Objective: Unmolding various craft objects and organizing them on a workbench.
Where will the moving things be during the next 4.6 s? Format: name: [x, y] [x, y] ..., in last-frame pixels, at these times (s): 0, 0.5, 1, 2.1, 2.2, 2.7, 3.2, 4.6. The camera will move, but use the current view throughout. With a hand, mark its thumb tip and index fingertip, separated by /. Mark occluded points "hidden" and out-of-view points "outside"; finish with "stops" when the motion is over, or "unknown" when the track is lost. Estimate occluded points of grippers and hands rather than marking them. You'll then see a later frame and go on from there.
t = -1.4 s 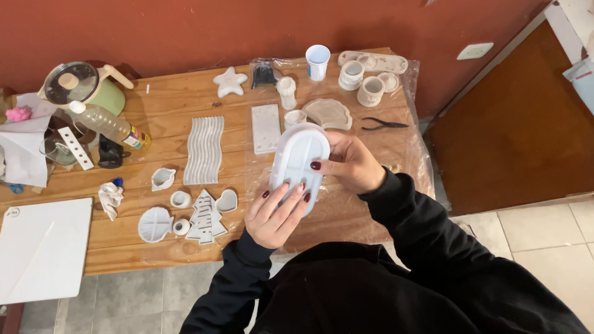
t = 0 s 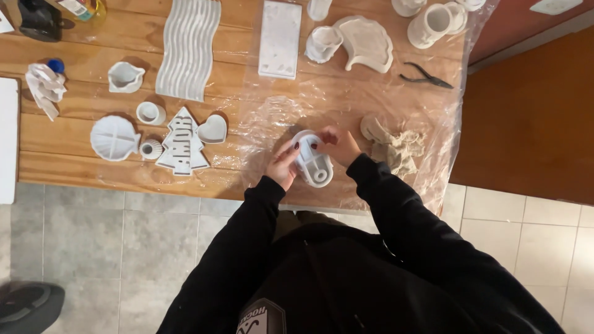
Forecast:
left hand: [296, 148]/[300, 140] [299, 150]/[302, 140] [302, 152]/[303, 141] [312, 154]/[309, 142] [312, 153]/[309, 141] [310, 151]/[310, 145] [306, 151]/[308, 144] [313, 141]/[312, 138]
right hand: [316, 148]/[315, 137] [309, 146]/[312, 144] [309, 150]/[313, 150] [324, 147]/[321, 138] [324, 147]/[321, 138] [328, 141]/[324, 140] [334, 143]/[326, 137] [329, 137]/[328, 134]

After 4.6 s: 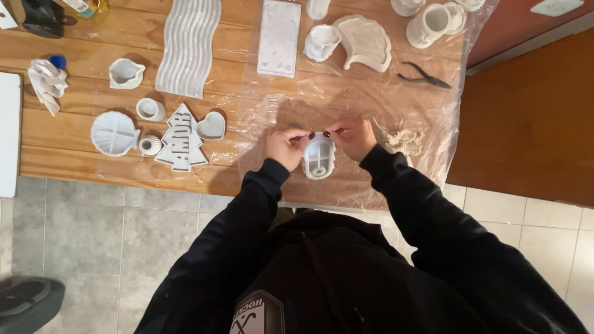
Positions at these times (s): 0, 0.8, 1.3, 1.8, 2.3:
left hand: [311, 137]/[311, 135] [322, 144]/[318, 132] stops

